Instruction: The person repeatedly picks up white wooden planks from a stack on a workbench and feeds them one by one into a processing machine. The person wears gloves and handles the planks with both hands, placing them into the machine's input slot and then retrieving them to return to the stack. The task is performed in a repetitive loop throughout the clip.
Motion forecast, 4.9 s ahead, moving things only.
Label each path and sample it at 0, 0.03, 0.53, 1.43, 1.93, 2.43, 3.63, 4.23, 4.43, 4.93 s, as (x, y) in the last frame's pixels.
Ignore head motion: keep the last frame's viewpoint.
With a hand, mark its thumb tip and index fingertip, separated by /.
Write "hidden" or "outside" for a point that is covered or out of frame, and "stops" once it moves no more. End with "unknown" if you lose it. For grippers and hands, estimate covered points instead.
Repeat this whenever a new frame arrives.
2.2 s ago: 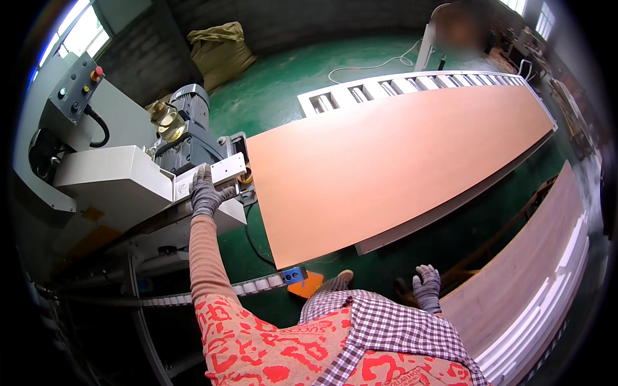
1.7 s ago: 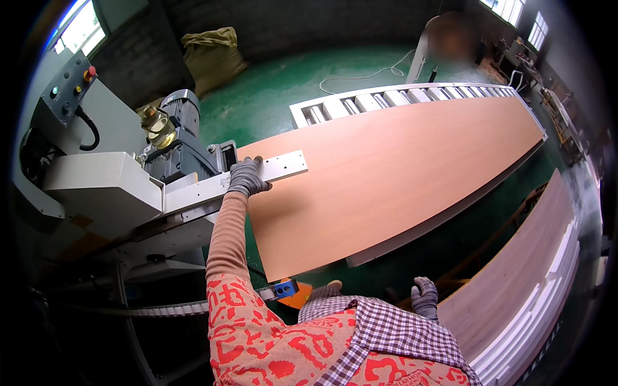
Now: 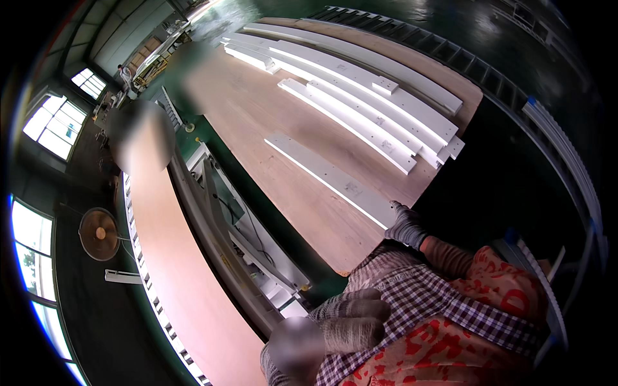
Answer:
white wooden plank: (333, 178) (342, 175) (350, 144) (339, 138) stops
left hand: (355, 366)/(321, 309) (359, 371)/(326, 316) (382, 381)/(352, 353) outside outside outside outside outside outside outside
right hand: (391, 232)/(396, 202) (393, 232)/(399, 203) (394, 194)/(404, 166) (330, 215)/(316, 200) (301, 249)/(284, 239) (295, 271)/(280, 264) (298, 282)/(288, 280) outside outside outside

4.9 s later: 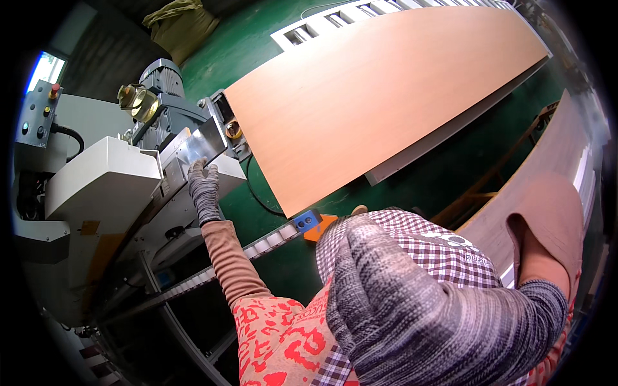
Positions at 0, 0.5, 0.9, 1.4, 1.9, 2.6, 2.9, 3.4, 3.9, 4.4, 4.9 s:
white wooden plank: hidden (170, 163) (188, 147) (218, 117) (314, 77) (469, 194) (503, 211) (538, 264) (530, 258) (533, 254) (535, 252)
left hand: (212, 167)/(204, 159) (205, 166)/(193, 157) (209, 159)/(179, 136) (222, 125)/(208, 101) (313, 99)/(299, 71) (444, 261)/(464, 248) (453, 274)/(472, 269) (466, 264)/(483, 260) (444, 241)/(454, 231) (431, 236)/(436, 227) (431, 237)/(433, 227)
right hand: (333, 352)/(320, 343) (325, 326)/(306, 316) (432, 182)/(427, 171) (433, 253)/(433, 250) (445, 235)/(447, 225) (446, 267)/(478, 242) (449, 282)/(478, 270) (476, 294)/(492, 301) (479, 286)/(493, 292) (471, 286)/(488, 290) (474, 286)/(490, 287)

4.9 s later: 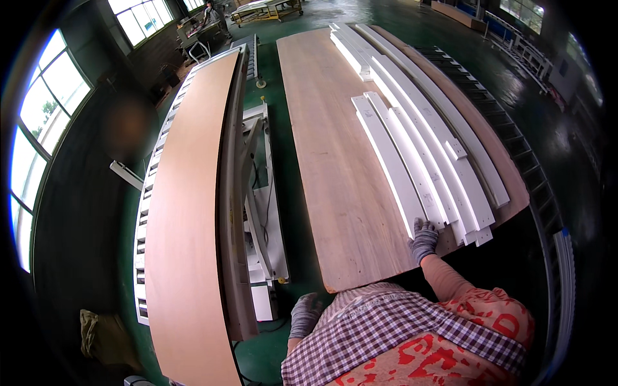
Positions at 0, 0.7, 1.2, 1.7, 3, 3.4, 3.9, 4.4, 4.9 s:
white wooden plank: (409, 154) (409, 154) (411, 163) (411, 161) (403, 154) (410, 161) (385, 181) (360, 184) (350, 180)
white wooden plank: hidden hidden hidden hidden hidden (405, 165) (377, 183) (347, 183) (336, 181)
left hand: (320, 302)/(315, 294) (319, 308)/(313, 303) (325, 304)/(321, 295) (324, 297)/(320, 292) (326, 303)/(321, 295) (399, 237)/(392, 233) (403, 242)/(403, 240) (370, 255)/(361, 250) (346, 282)/(339, 278)
right hand: (409, 241)/(419, 218) (402, 216)/(397, 199) (433, 233)/(432, 237) (426, 222)/(435, 232) (415, 222)/(428, 213) (428, 215)/(422, 219) (391, 273)/(400, 259) (361, 266)/(375, 251) (388, 222)/(398, 198)

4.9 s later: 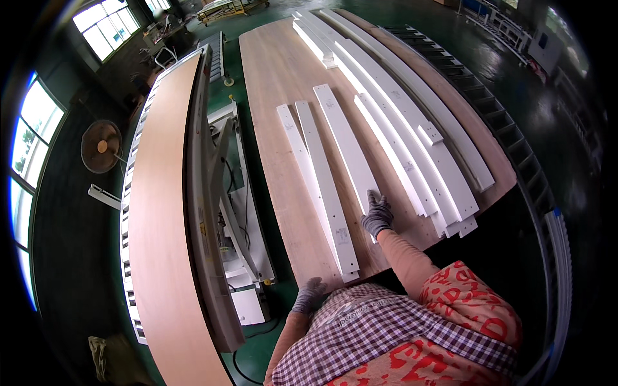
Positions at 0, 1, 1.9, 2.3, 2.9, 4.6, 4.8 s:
white wooden plank: (350, 147) (368, 142) (367, 143) hidden hidden hidden hidden
left hand: (326, 284)/(319, 279) (301, 304)/(298, 299) outside outside outside outside outside
right hand: (364, 217)/(373, 191) (395, 204)/(389, 187) (349, 190)/(344, 177) (248, 210)/(239, 201) (212, 345)/(191, 345) outside outside

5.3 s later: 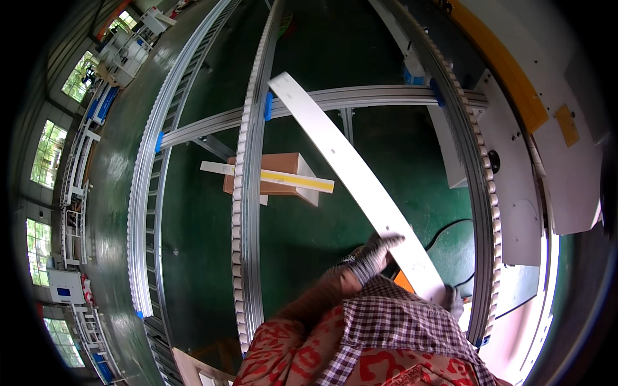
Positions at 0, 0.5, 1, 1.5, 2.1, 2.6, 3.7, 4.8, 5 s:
white wooden plank: (365, 185) (295, 193) (270, 179) (280, 185) hidden hidden hidden hidden hidden
white wooden plank: hidden hidden hidden hidden (548, 289) (498, 368) outside outside outside
left hand: (403, 240)/(404, 226) (327, 212)/(318, 207) (286, 190)/(276, 190) (294, 210)/(292, 201) (360, 235)/(360, 230) (436, 346)/(437, 339) outside outside outside
right hand: (428, 299)/(448, 280) (373, 248)/(379, 226) (326, 199)/(325, 181) (435, 232)/(446, 211) (532, 306)/(556, 293) outside outside outside outside

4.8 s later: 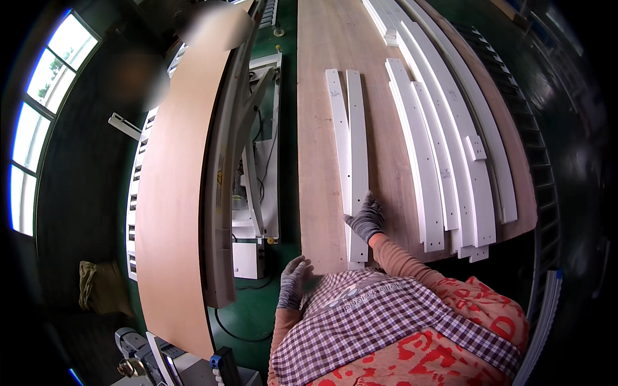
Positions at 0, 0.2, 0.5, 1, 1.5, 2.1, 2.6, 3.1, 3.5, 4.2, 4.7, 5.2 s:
white wooden plank: (358, 162) (361, 160) (350, 156) (345, 155) (327, 148) (337, 159) stops
white wooden plank: (158, 359) (158, 359) (158, 359) (158, 359) (121, 347) (183, 293) (221, 282) (427, 198) (439, 169) (419, 157) (364, 168) (364, 168)
left hand: (304, 263)/(304, 257) (298, 266)/(298, 260) (268, 274)/(268, 268) (178, 327)/(167, 327) (164, 333)/(152, 329) (224, 273)/(233, 266) (232, 215)/(231, 203) (316, 255)/(318, 246) (312, 257)/(313, 249) (298, 271)/(298, 263) (194, 304)/(181, 302) (177, 358)/(167, 367)
right hand: (348, 216)/(372, 191) (352, 207)/(374, 179) (351, 204)/(370, 177) (356, 206)/(369, 181) (340, 196)/(344, 170) (254, 251)/(237, 229) (333, 280)/(343, 266) (412, 221)/(429, 215) (427, 194)/(441, 190) (425, 217)/(434, 202) (400, 187)/(402, 172) (326, 184)/(322, 173)

